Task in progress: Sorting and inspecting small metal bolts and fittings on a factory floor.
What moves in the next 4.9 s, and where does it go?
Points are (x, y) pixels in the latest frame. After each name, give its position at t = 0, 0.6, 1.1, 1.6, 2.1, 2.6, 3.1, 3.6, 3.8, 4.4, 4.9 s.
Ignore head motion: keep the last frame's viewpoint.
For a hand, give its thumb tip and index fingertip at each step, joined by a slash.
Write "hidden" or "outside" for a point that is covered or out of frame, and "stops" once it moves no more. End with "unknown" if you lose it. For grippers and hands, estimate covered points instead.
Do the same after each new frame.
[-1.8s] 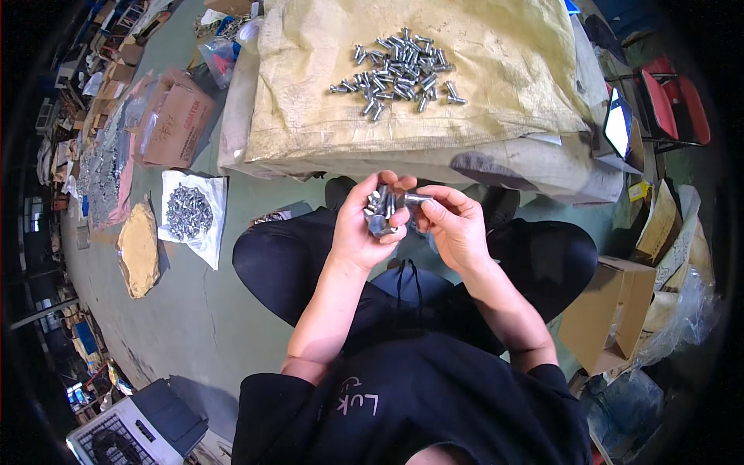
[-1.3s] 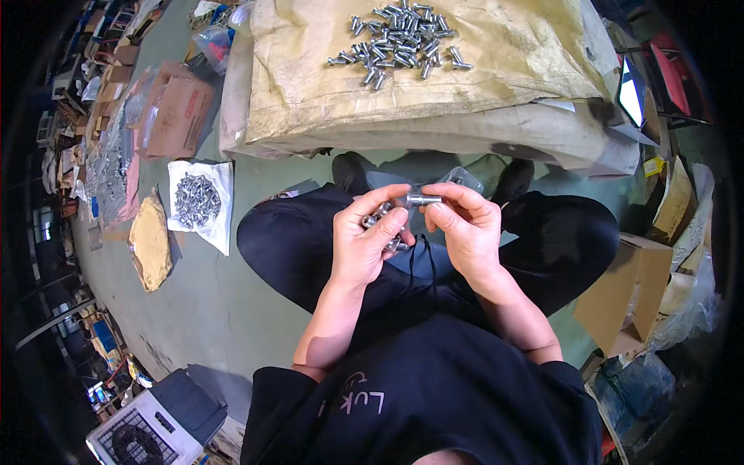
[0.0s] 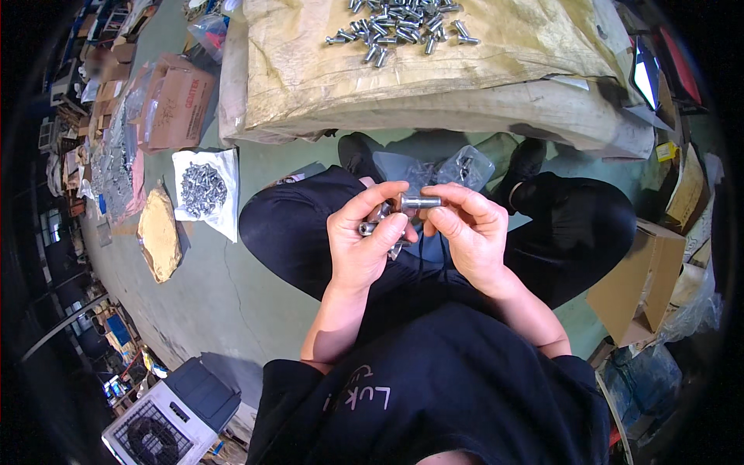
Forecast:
handful of silver bolts: (380, 228) (309, 254) (289, 232) (296, 278) (359, 257) (356, 250) (356, 249) (351, 251) (354, 251) (353, 250) (372, 263)
silver bolt: (420, 202) (325, 228) hidden hidden hidden hidden hidden hidden hidden hidden hidden
silver bolt: hidden hidden hidden hidden (377, 238) (384, 228) (383, 228) (385, 230) (384, 231) (386, 231) (425, 233)
left hand: (403, 217)/(402, 182) (300, 238)/(316, 206) (272, 222)/(278, 224) (273, 258)/(300, 252) (379, 248)/(381, 217) (373, 238)/(373, 217) (370, 236)/(371, 223) (374, 240)/(366, 214) (372, 239)/(372, 216) (378, 245)/(370, 218) (372, 242)/(383, 206)
right hand: (434, 213)/(428, 191) (407, 228)/(404, 193) (409, 193)/(402, 179) (352, 258)/(345, 236) (392, 246)/(390, 233) (401, 237)/(400, 221) (401, 236)/(399, 214) (402, 239)/(399, 217) (400, 244)/(398, 223) (403, 241)/(401, 219) (426, 209)/(417, 211)

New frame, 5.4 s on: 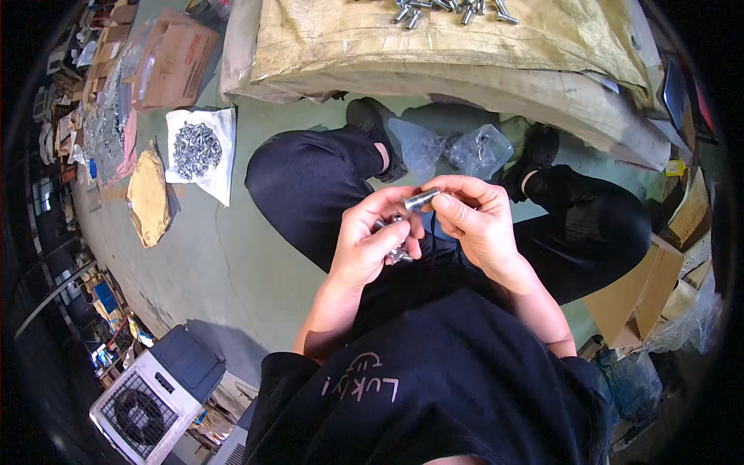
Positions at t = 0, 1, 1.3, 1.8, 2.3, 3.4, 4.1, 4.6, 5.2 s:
handful of silver bolts: (393, 238) (393, 237) (374, 222) (365, 231) (291, 242) (262, 240) (394, 225) (402, 227) (408, 232)
silver bolt: (459, 211) (465, 210) (460, 214) (452, 220) (444, 225) (418, 194) (440, 199) (458, 203) hidden
silver bolt: (421, 199) (420, 197) (417, 198) (397, 212) (285, 202) hidden hidden hidden hidden
silver bolt: hidden hidden hidden hidden hidden (258, 214) (412, 207) (421, 203) (425, 199)
left hand: (410, 228)/(417, 188) (404, 208)/(410, 184) (404, 213)/(401, 186) (395, 222)/(390, 194) (263, 210)/(280, 192) (240, 212)/(260, 199) (423, 210)/(427, 186) (427, 209)/(434, 185) (431, 207)/(432, 193)
right hand: (439, 197)/(427, 186) (434, 208)/(429, 189) (435, 202)/(425, 186) (415, 203)/(393, 204) (442, 189)/(422, 207) (433, 182)/(399, 186) (438, 207)/(426, 198) (440, 211)/(435, 189) (450, 202)/(450, 187)

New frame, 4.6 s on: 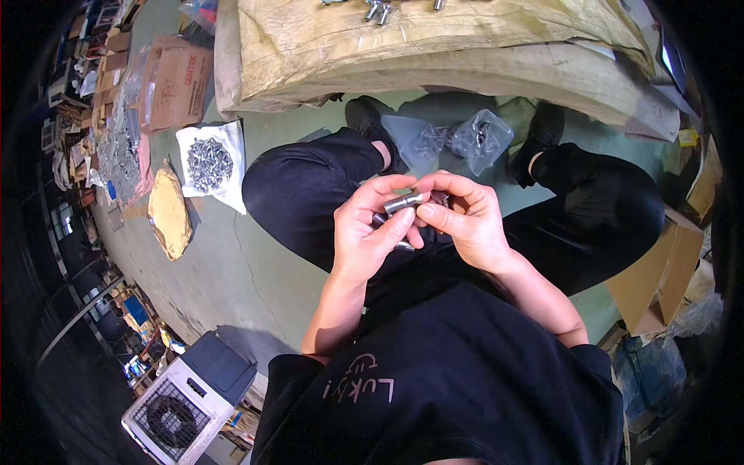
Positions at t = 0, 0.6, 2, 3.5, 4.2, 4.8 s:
handful of silver bolts: (387, 229) (393, 234) (381, 228) (281, 214) (387, 211) (383, 214)
silver bolt: (442, 200) hidden (455, 206) hidden hidden hidden
silver bolt: (403, 203) (408, 199) (421, 199) hidden hidden hidden
left hand: (411, 209)/(416, 184) (414, 207)/(415, 192) (411, 215)/(405, 180) (265, 204)/(270, 199) (370, 183)/(387, 164) (413, 210)/(402, 177)
right hand: (423, 210)/(417, 188) (433, 199)/(432, 184) (435, 214)/(429, 189) (420, 179)/(408, 180) (398, 223)/(402, 201) (417, 190)/(410, 195)

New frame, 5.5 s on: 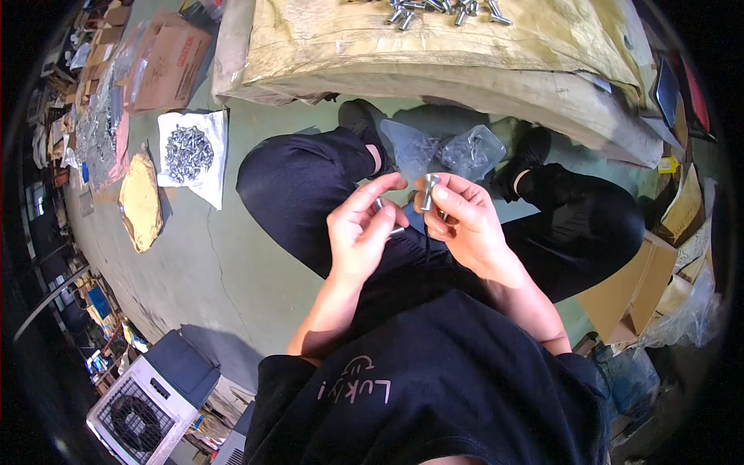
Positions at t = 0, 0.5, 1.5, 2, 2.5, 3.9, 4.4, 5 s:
handful of silver bolts: (387, 221) (388, 218) (375, 227) (372, 229) (370, 232) (272, 207) (339, 242) (275, 237)
silver bolt: (427, 193) (416, 209) (405, 205) (406, 205) (409, 205) (267, 199) (239, 233) (239, 233)
left hand: (392, 207)/(394, 174) (412, 214)/(417, 190) (403, 216)/(395, 186) (400, 220)/(394, 188) (399, 221)/(384, 182) (254, 197)/(260, 194) (333, 225)/(334, 197) (254, 220)/(260, 216)
right hand: (440, 189)/(422, 186) (436, 193)/(414, 217) (424, 211)/(411, 195) (424, 214)/(413, 190) (425, 217)/(418, 191) (412, 198)/(401, 190) (371, 256)/(367, 223) (427, 184)/(420, 174)

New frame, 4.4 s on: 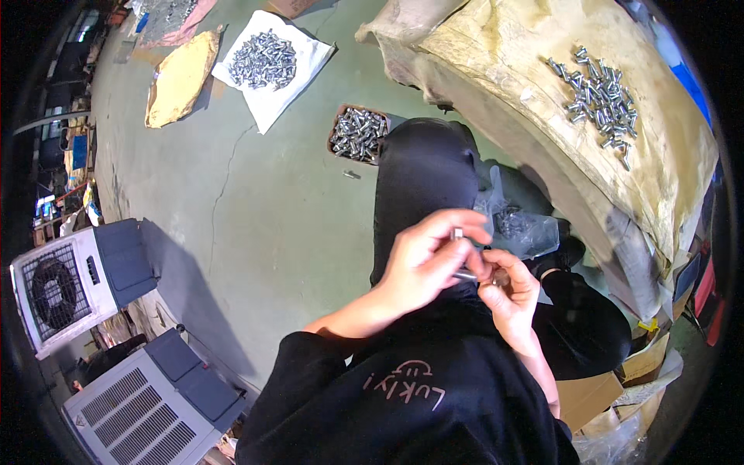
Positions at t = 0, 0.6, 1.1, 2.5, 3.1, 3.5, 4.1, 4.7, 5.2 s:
handful of silver bolts: (462, 262) (334, 201) hidden (507, 255) (510, 250) (510, 252) (515, 250) hidden hidden
silver bolt: (352, 174) (352, 174) (365, 197) hidden hidden hidden hidden hidden hidden
silver bolt: hidden hidden hidden (512, 234) (535, 256) (535, 260) (537, 259) (520, 243) hidden
left hand: (467, 244)/(480, 221) (325, 171)/(330, 171) (373, 207)/(368, 207) (515, 244)/(527, 215) (522, 259)/(525, 236) (521, 264)/(527, 237) (526, 259)/(534, 238) (511, 253)/(509, 234) (507, 256)/(504, 238)
right hand: (478, 288)/(485, 257) (539, 254)/(536, 242) (531, 230)/(527, 224) (516, 260)/(511, 247) (540, 269)/(544, 250) (536, 274)/(546, 255) (537, 271)/(545, 252) (527, 249)/(524, 232) (525, 238)/(510, 246)

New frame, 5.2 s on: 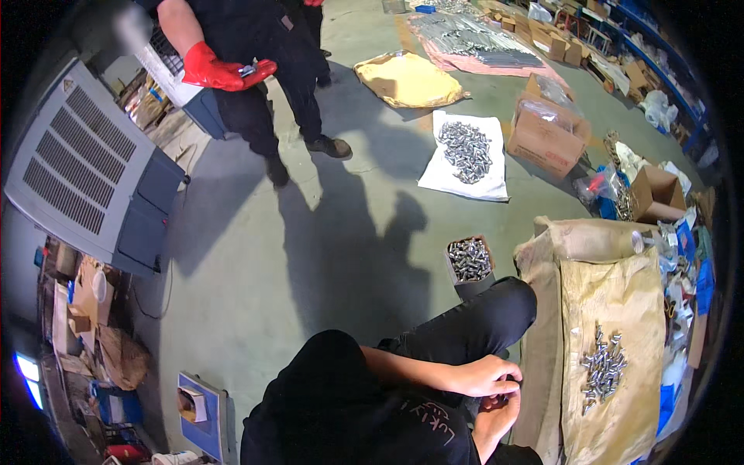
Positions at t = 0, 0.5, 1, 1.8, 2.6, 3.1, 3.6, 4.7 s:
silver bolt: hidden hidden hidden (452, 323) (440, 323) (441, 323) (441, 330) (451, 355)
pair of silver flat-head bolts: (246, 71) (246, 71) (246, 71) (246, 71) (258, 167) (268, 150) (305, 121) (494, 251)
left hand: (516, 385)/(516, 378) (504, 356)/(512, 352) (489, 342)/(495, 338) (346, 255)/(347, 244) (246, 173)/(248, 165) (257, 150)/(255, 145) (306, 127)/(310, 119) (482, 254)/(487, 247)
right hand: (521, 388)/(510, 387) (511, 370)/(502, 368) (462, 359)/(468, 353) (462, 318)/(450, 314) (449, 319)/(439, 317) (449, 321)/(440, 318) (452, 327)/(441, 321) (459, 355)/(446, 345)

